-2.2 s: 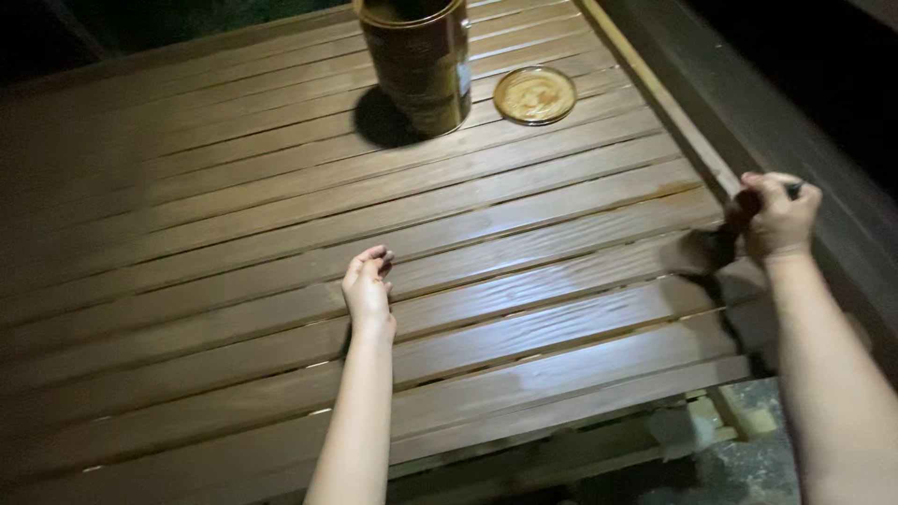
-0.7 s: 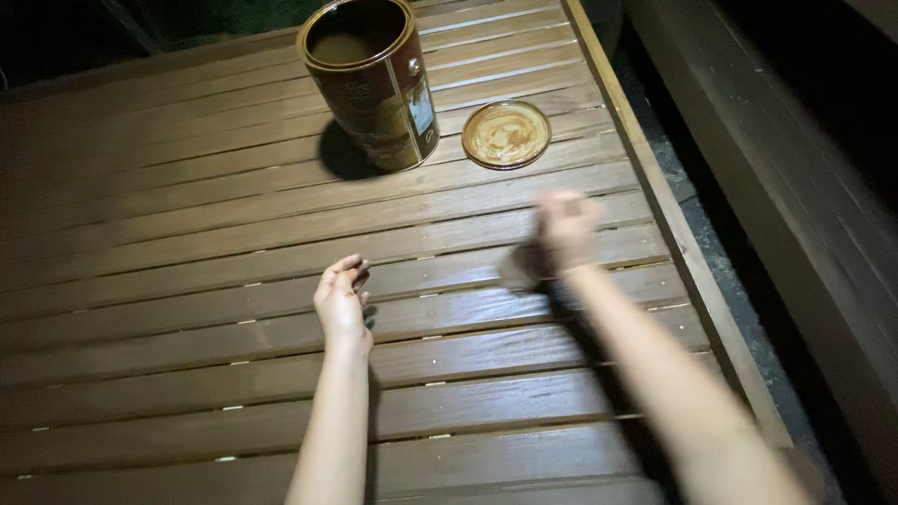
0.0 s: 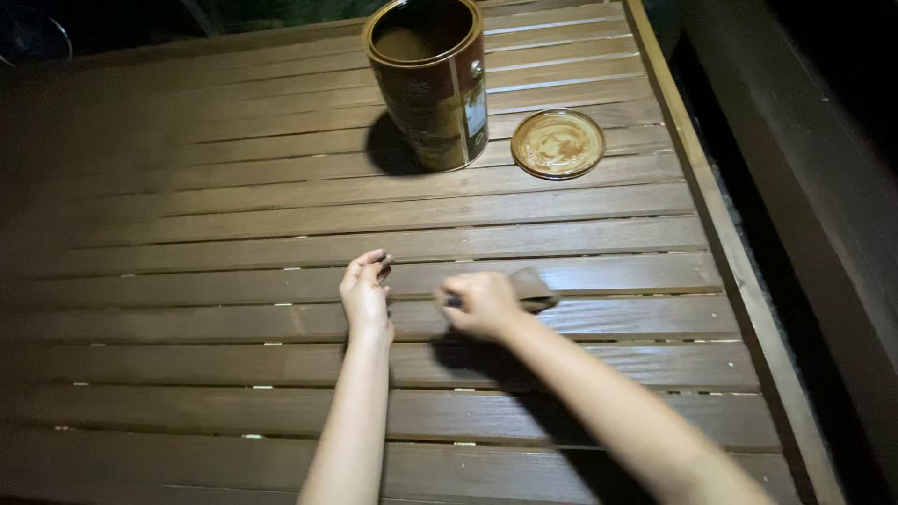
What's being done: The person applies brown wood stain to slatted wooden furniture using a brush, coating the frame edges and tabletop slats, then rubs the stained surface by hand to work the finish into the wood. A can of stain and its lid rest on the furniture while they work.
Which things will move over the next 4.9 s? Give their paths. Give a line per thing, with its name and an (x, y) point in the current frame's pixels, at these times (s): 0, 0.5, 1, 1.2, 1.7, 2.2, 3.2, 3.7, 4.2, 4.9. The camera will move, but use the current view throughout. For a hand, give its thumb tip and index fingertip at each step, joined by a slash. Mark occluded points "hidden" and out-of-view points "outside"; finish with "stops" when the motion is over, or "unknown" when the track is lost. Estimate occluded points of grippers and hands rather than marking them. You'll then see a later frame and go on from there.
wide paintbrush with dark handle: (508, 290) (608, 252) (640, 237) (737, 198) (446, 244) (748, 215) (613, 207) (409, 224) (538, 228) (341, 254)
left hand: (376, 263)/(380, 252) (345, 279)/(349, 268) (367, 268)/(370, 257) (364, 272)/(368, 261) (346, 262)/(352, 252) (366, 257)/(373, 247) (307, 263)/(312, 253) (268, 267)/(272, 259) (276, 261)/(281, 252) (261, 271)/(266, 259)
right hand: (451, 301)/(459, 296) (534, 225)/(545, 224) (661, 186)/(665, 197) (722, 164)/(717, 187) (432, 186)/(437, 196) (778, 144)/(760, 160) (625, 154)/(621, 164) (379, 195)/(384, 199) (557, 199)/(559, 206) (325, 223)/(338, 241)

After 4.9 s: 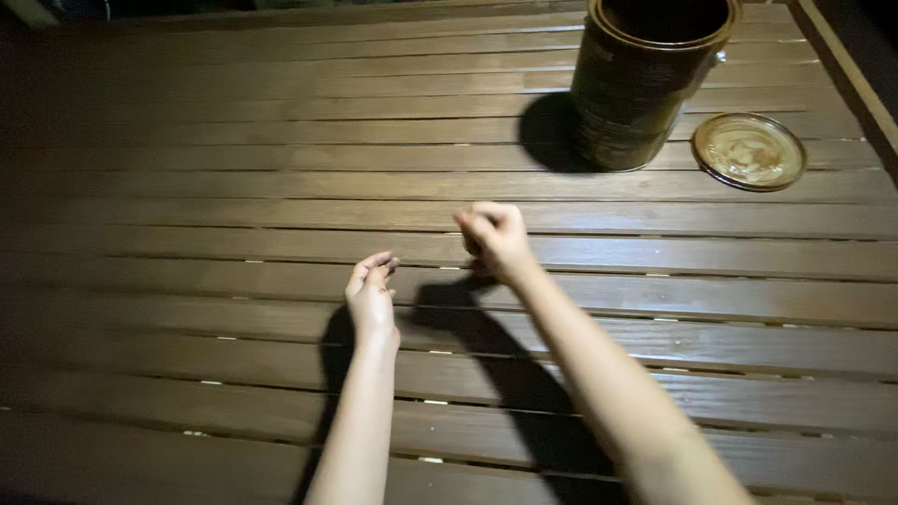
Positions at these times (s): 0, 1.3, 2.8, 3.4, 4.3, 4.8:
wide paintbrush with dark handle: (481, 257) (671, 245) outside (436, 223) (522, 208) (462, 198)
left hand: (381, 267)/(387, 255) (409, 258)/(413, 246) (479, 249)/(484, 238) (325, 274)/(330, 262) (308, 269)/(313, 259) (279, 274)/(285, 264)
right hand: (470, 222)/(477, 242) (707, 198)/(680, 209) (893, 181)/(890, 203) (379, 208)/(403, 216) (493, 186)/(489, 180) (476, 162)/(473, 155)

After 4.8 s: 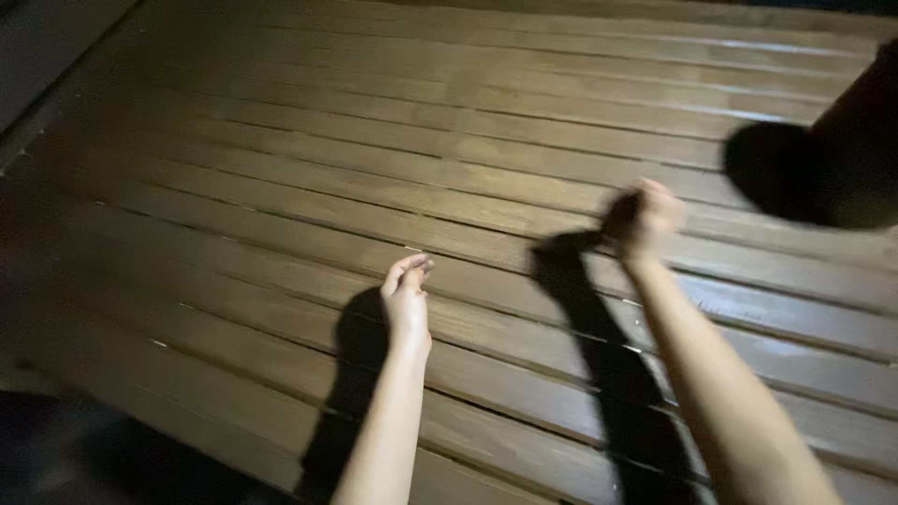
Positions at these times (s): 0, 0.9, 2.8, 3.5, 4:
wide paintbrush with dark handle: (620, 224) (626, 221) hidden (526, 224) (585, 225)
left hand: (419, 268)/(425, 259) (416, 268)/(422, 260) (365, 244)/(373, 238) (383, 243)/(392, 239) (338, 248)/(348, 244)
right hand: (650, 189)/(644, 180) (625, 205)/(654, 201) (689, 225)/(699, 221) (567, 189)/(542, 212) (554, 177)/(566, 199)

